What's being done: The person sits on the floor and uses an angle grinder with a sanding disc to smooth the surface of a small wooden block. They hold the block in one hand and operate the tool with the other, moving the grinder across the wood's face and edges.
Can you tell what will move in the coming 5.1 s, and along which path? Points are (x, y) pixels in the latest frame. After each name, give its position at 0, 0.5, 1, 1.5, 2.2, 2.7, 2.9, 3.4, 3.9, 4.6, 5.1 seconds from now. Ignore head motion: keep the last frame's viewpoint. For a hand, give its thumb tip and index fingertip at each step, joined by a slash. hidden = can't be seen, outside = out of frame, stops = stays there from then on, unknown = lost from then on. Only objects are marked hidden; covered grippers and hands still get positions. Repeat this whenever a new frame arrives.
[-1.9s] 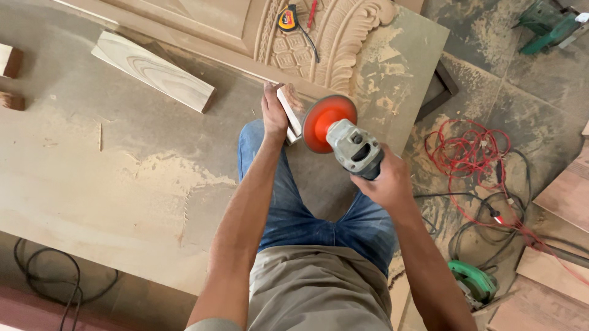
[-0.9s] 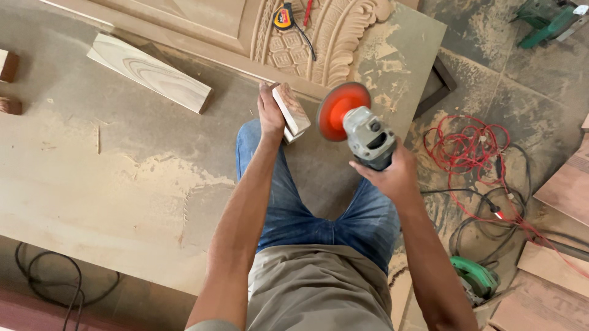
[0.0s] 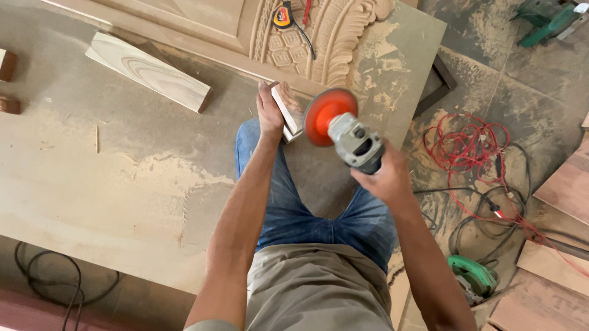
angle grinder with orange sanding disc: (353, 142) (349, 147) (356, 142) (355, 143) (402, 130) (432, 130) (431, 133) (425, 140) (434, 139) (363, 142) (344, 150)
pale wooden block with pink streak: (288, 110) (286, 113) (288, 111) (287, 111) (294, 111) (309, 123) (312, 114) (275, 102) (289, 117) (288, 112) (285, 111)
left hand: (260, 84)/(279, 81) (261, 86)/(281, 83) (261, 86)/(279, 84) (261, 87)/(278, 85) (256, 95)/(280, 91) (321, 135)/(317, 103) (323, 121)/(309, 101) (275, 59)/(281, 67) (270, 78)/(283, 92) (261, 89)/(277, 86) (260, 90)/(279, 87)
right hand: (351, 165)/(366, 140) (349, 170)/(363, 145) (354, 167)/(369, 143) (352, 168)/(367, 142) (383, 155)/(406, 135) (406, 151)/(426, 138) (406, 154)/(428, 140) (402, 159)/(423, 140) (431, 144)/(435, 132) (357, 166)/(375, 143) (342, 176)/(359, 152)

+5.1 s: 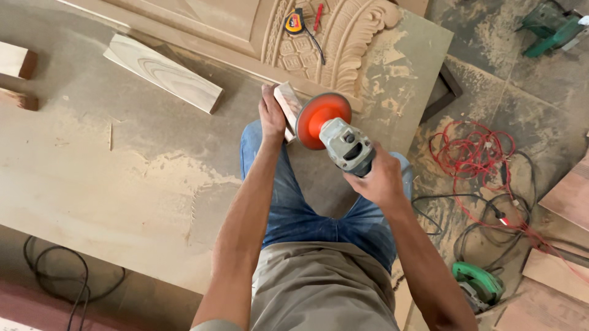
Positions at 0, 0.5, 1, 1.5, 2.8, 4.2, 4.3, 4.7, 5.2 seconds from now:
angle grinder with orange sanding disc: (346, 145) (364, 137) (348, 145) (348, 144) (366, 138) (358, 140) (366, 138) (346, 147) (390, 122)
right hand: (345, 171)/(361, 147) (354, 163)/(372, 141) (346, 168)/(361, 143) (346, 168)/(362, 144) (354, 161)/(374, 138) (353, 165)/(369, 140) (357, 163)/(374, 139) (346, 171)/(362, 143) (373, 148)/(386, 131)

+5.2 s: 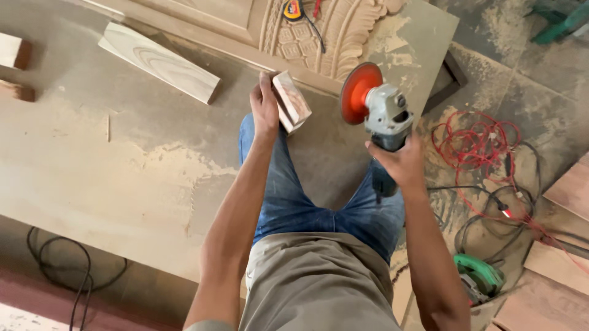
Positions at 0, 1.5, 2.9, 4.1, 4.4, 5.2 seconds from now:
angle grinder with orange sanding disc: (387, 118) (378, 170) (381, 153) (401, 164) (417, 147) (431, 138)
pale wooden block with pink streak: (291, 101) (167, 132) (158, 155) stops
pale wooden block with curved grain: (159, 62) (159, 62) (185, 55) (319, 104) (317, 103) (312, 103)
left hand: (264, 76)/(282, 82) (151, 130)/(150, 123) (193, 76)/(212, 67) (324, 112)/(308, 87) (312, 117)/(305, 98) (305, 117)/(298, 92)
right hand: (370, 145)/(383, 127) (388, 154)/(370, 150) (393, 144)/(375, 143) (415, 158)/(398, 152) (438, 146)/(408, 138) (421, 142)/(417, 128)

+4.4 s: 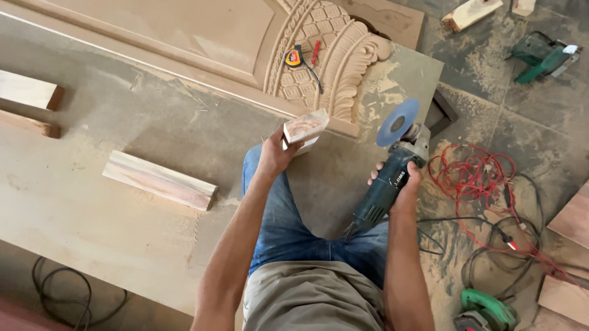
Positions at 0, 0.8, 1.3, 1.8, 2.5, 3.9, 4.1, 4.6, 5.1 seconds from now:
angle grinder with orange sanding disc: (397, 166) (405, 155) (352, 150) (326, 154) (363, 144) (375, 145) (363, 148) (375, 141) (340, 153)
pale wooden block with curved grain: (306, 130) (302, 130) (297, 132) (286, 142) (301, 132) (304, 134) (301, 135) (304, 133) (291, 138)
right hand: (414, 164)/(388, 159) (396, 159)/(393, 148) (348, 176)/(367, 153) (328, 178)/(344, 157) (352, 166)/(372, 147) (361, 167)/(380, 147) (353, 171)/(372, 149) (362, 165)/(381, 144) (339, 177)/(355, 156)

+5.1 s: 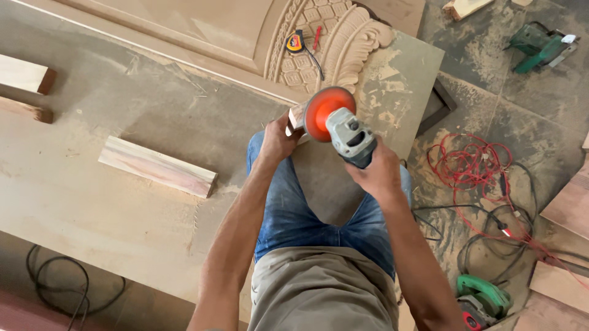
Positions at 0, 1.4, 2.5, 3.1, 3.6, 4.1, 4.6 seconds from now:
angle grinder with orange sanding disc: (349, 136) (342, 139) (378, 127) (347, 134) (399, 121) (407, 140) (410, 149)
pale wooden block with curved grain: (297, 120) (295, 125) (309, 116) (296, 121) (309, 114) (302, 123) (302, 115)
left hand: (303, 131)/(300, 114) (302, 133)/(303, 118) (305, 131)/(301, 112) (302, 134)/(301, 116) (308, 124)/(299, 104) (312, 112)/(302, 87) (301, 125)/(288, 103)
right hand: (347, 160)/(364, 140) (342, 164)/(360, 141) (365, 152)/(386, 129) (348, 161)/(365, 136) (383, 141)/(397, 127) (389, 151)/(400, 140) (409, 152)/(404, 142)

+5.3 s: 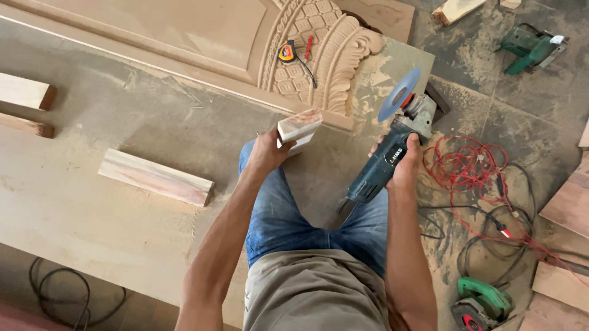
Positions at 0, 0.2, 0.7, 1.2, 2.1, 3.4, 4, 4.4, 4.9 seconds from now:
angle grinder with orange sanding disc: (399, 143) (394, 142) (375, 133) (322, 151) (353, 141) (330, 149) (373, 135) (349, 142) (361, 138)
pale wooden block with curved grain: (299, 128) (297, 129) (295, 126) (280, 140) (294, 129) (283, 134) (298, 128) stops
right hand: (418, 135)/(390, 133) (419, 132)/(386, 133) (354, 154)/(365, 134) (320, 175)/(340, 138) (344, 163)/(365, 136) (330, 175)/(350, 133) (358, 157)/(381, 133) (346, 166)/(367, 131) (352, 161)/(375, 129)

